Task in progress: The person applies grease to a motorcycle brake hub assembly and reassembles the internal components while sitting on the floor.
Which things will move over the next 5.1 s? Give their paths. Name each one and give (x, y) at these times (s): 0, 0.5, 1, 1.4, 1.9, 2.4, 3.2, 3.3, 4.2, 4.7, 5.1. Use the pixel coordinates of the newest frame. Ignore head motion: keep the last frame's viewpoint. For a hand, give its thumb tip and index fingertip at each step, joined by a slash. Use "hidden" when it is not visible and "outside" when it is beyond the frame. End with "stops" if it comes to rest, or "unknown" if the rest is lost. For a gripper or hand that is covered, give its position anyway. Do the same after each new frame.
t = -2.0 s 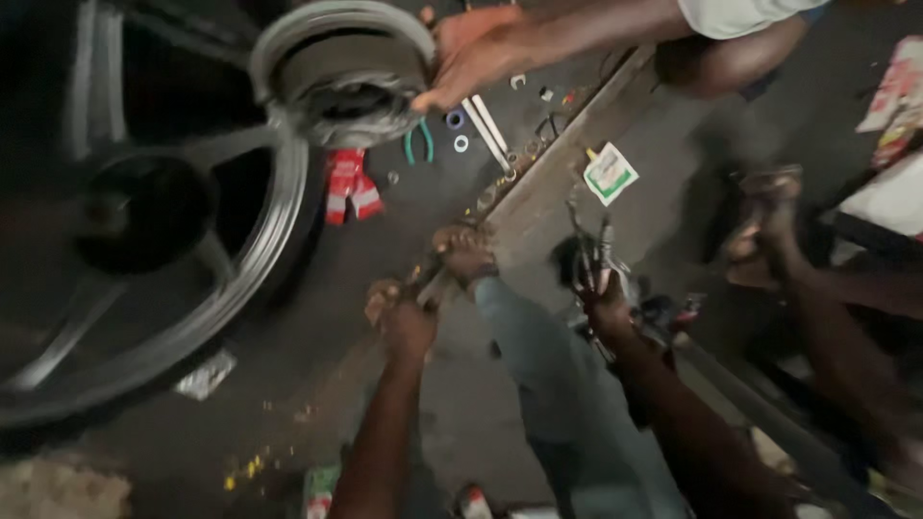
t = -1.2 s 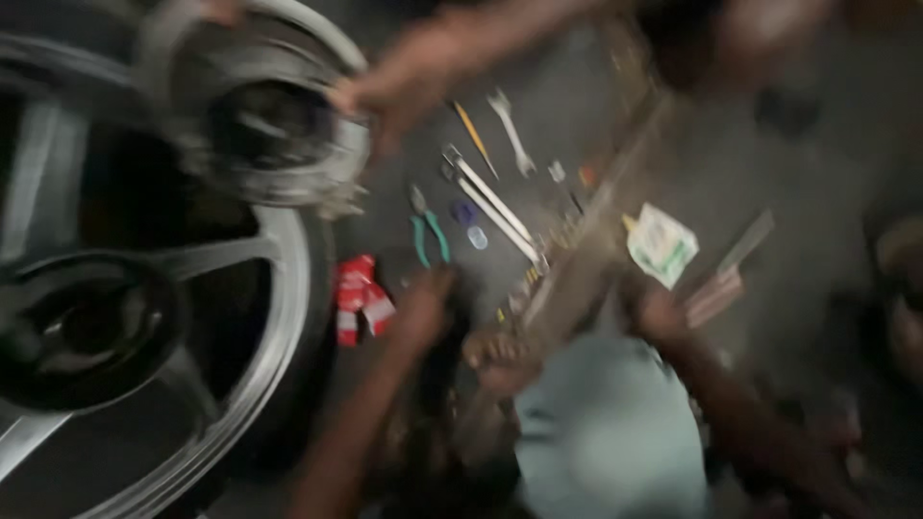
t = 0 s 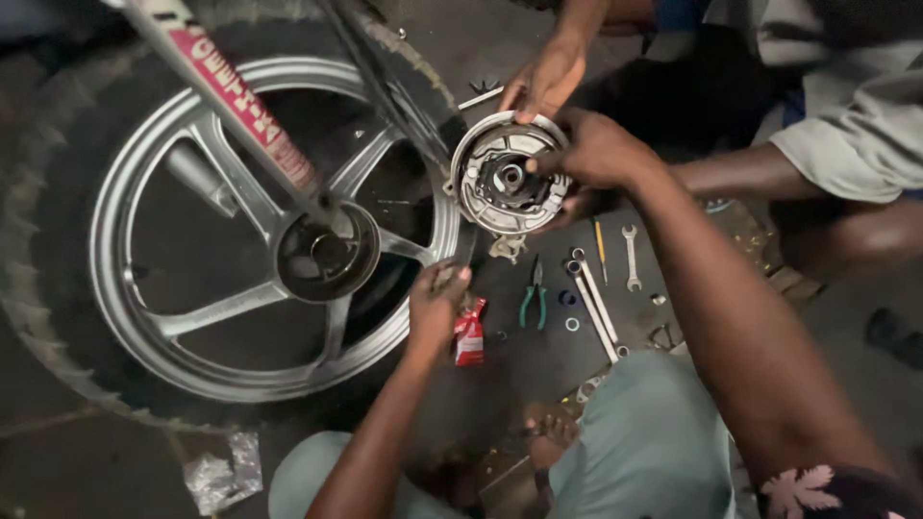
round metal drum brake plate with shoes: (511, 174) (462, 275) (465, 257) (462, 254) (458, 257) (448, 269) (395, 267) (406, 262) (432, 256) (455, 261) (460, 259)
left hand: (464, 271)/(462, 258) (440, 302)/(431, 271) (452, 300)/(420, 273) (450, 298)/(420, 274) (444, 296)/(412, 270) (437, 308)/(401, 278) (386, 306)/(367, 287) (401, 301)/(388, 275) (416, 298)/(399, 277) (436, 299)/(413, 269) (437, 298)/(417, 270)
right hand: (530, 167)/(544, 131) (505, 273)/(505, 246) (470, 264)/(502, 161) (469, 260)/(497, 165) (469, 264)/(488, 179) (586, 208)/(583, 181) (707, 369)/(716, 353) (701, 370)/(706, 356) (653, 301)/(638, 279) (483, 273)/(467, 267) (482, 295)/(455, 263)

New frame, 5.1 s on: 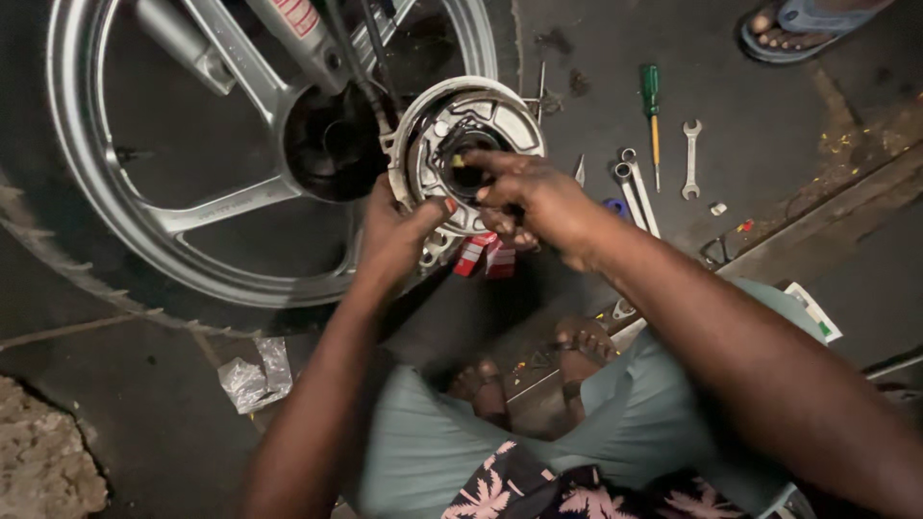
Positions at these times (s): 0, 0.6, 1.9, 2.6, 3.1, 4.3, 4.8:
left hand: (440, 203)/(418, 170) (442, 208)/(418, 170) (426, 219)/(405, 177) (426, 220)/(401, 177) (427, 218)/(402, 172) (432, 217)/(405, 170) (423, 214)/(396, 164)
right hand: (493, 198)/(462, 160) (444, 258)/(477, 168) (434, 246)/(459, 182) (412, 251)/(441, 187) (421, 257)/(453, 190) (444, 255)/(452, 183) (436, 252)/(450, 182)

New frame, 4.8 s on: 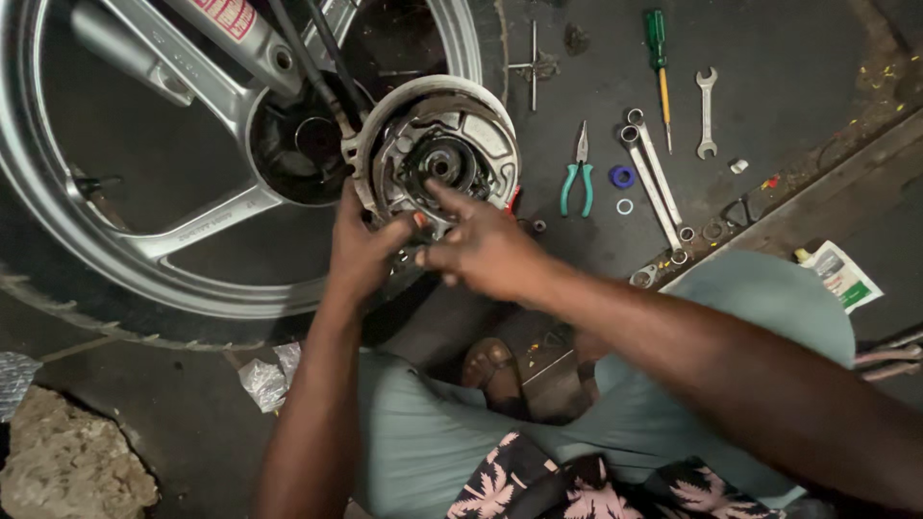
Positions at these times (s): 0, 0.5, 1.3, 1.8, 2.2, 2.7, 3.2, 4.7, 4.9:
round metal drum brake plate with shoes: (437, 156) (440, 157) (440, 156) (438, 159) (438, 153) (422, 129) (404, 97) (407, 113) (407, 113)
small dirty wad of rag: hidden hidden hidden hidden hidden hidden hidden (692, 232) (753, 239)
left hand: (410, 220)/(378, 168) (416, 219)/(374, 168) (415, 215)/(376, 169) (416, 217)/(381, 170) (426, 214)/(392, 175) (415, 181)/(368, 153) (406, 157)/(365, 145) (559, 293)/(558, 272) (559, 287)/(557, 264)
right hand: (423, 261)/(436, 182) (431, 260)/(439, 182) (433, 263)/(438, 181) (443, 244)/(434, 185) (837, 21)/(830, 21) (651, 229)/(659, 211) (625, 158)/(622, 141) (577, 274)/(571, 268) (613, 276)/(621, 277)

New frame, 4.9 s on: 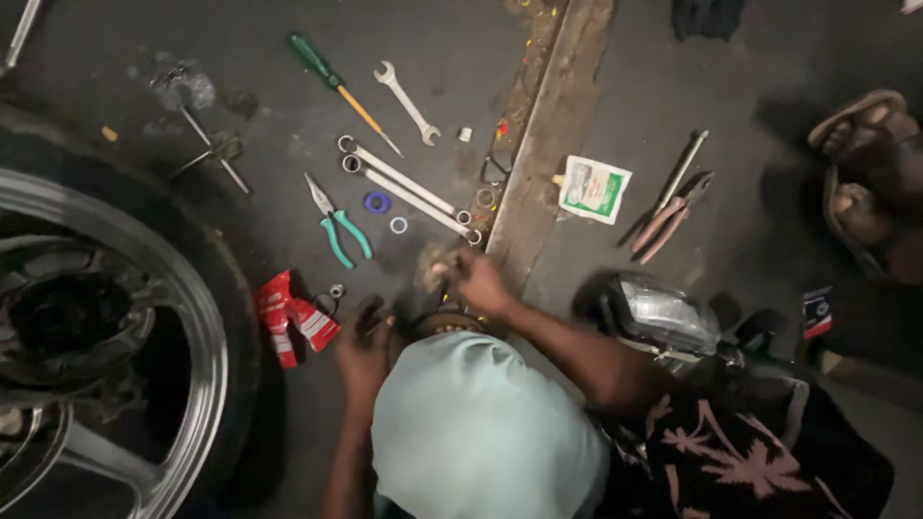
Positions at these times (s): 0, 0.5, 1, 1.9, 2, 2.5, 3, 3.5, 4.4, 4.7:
white and green grease pouch: (593, 189) (593, 189) (570, 197) (260, 331) (258, 333) (217, 341) (153, 349) outside outside outside
blue plastic ring gear: (376, 202) (376, 202) (376, 202) (362, 199) (361, 199) (312, 235) (225, 300) (34, 350) outside (77, 340)
small dirty wad of rag: (436, 265) (478, 267) (478, 267) (478, 267) (478, 267) (478, 267) hidden hidden hidden hidden
left hand: (390, 321)/(376, 301) (394, 321)/(381, 304) (392, 314)/(375, 298) (327, 302)/(326, 284) (328, 298)/(327, 280) (291, 283)/(300, 263) (246, 314)/(192, 269) (75, 345)/outside (7, 334)/outside (78, 336)/(63, 332)
right hand: (436, 271)/(447, 262) (567, 225)/(563, 205) (582, 197)/(585, 167) (386, 205)/(375, 193) (363, 206)/(363, 180) (350, 223)/(336, 229) (323, 216)/(300, 155) (45, 371)/outside (118, 333)/(69, 251) (24, 357)/outside

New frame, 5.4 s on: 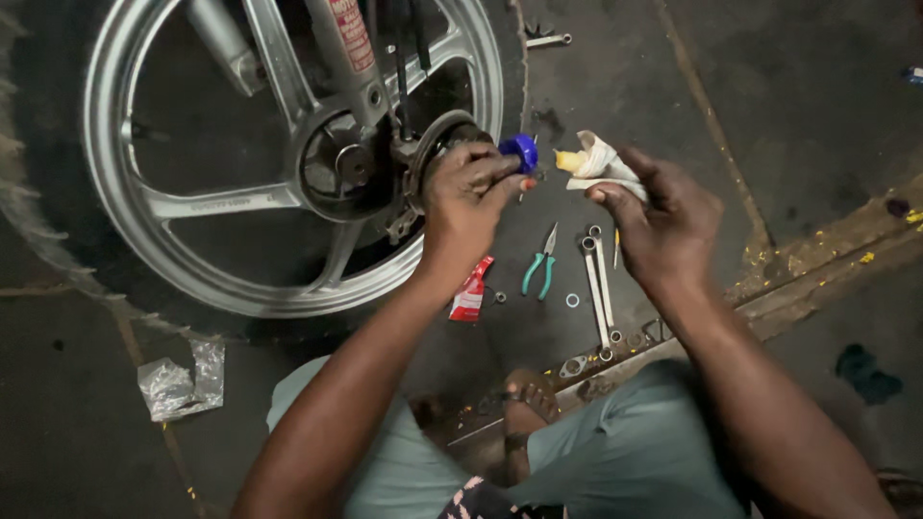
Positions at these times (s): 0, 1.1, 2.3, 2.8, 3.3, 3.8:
white and green grease pouch: (606, 166) (592, 166) (581, 172) (759, 163) (701, 395) hidden
blue plastic ring gear: (521, 153) (537, 151) (538, 150) (454, 153) (463, 183) (580, 230)
left hand: (519, 183)/(521, 163) (532, 183)/(534, 159) (538, 180)/(537, 163) (455, 174)/(451, 163) (471, 208)/(461, 197) (557, 247)/(562, 233)
right hand: (597, 184)/(623, 152) (599, 191)/(622, 176) (585, 192)/(600, 185) (754, 196)/(776, 152) (681, 403)/(713, 398) (700, 267)/(695, 226)

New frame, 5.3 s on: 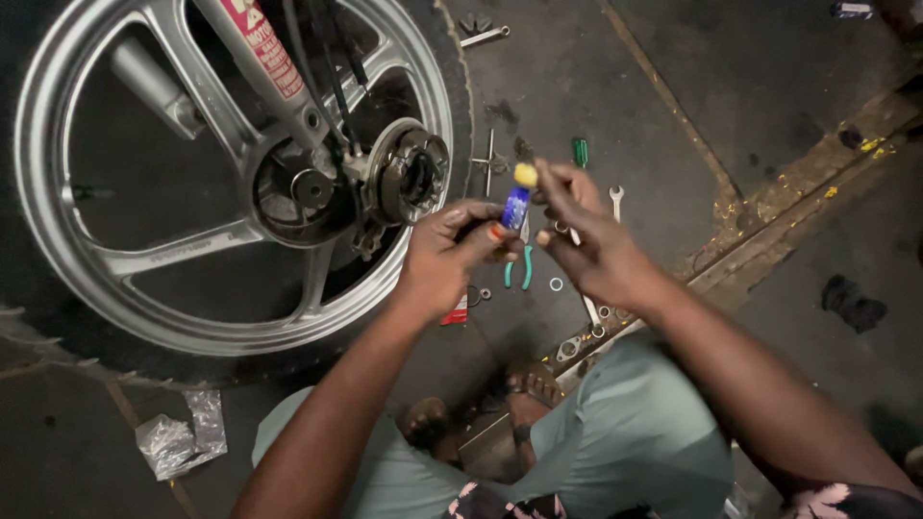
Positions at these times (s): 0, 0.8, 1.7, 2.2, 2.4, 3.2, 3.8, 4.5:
blue plastic ring gear: (515, 209) (493, 203) (500, 230) (503, 234) (496, 226) (514, 241) (514, 258) (498, 233)
left hand: (497, 230)/(506, 218) (480, 222)/(489, 210) (485, 250)/(498, 230) (482, 251)/(491, 232) (480, 253)/(488, 233) (472, 241)/(486, 225) (499, 269)/(492, 267) (490, 236)/(494, 237)
right hand: (539, 234)/(528, 170) (546, 239)/(540, 180) (531, 272)/(508, 191) (536, 250)/(514, 188) (549, 250)/(539, 222) (532, 252)/(559, 155) (529, 265)/(531, 185) (552, 246)/(504, 218)

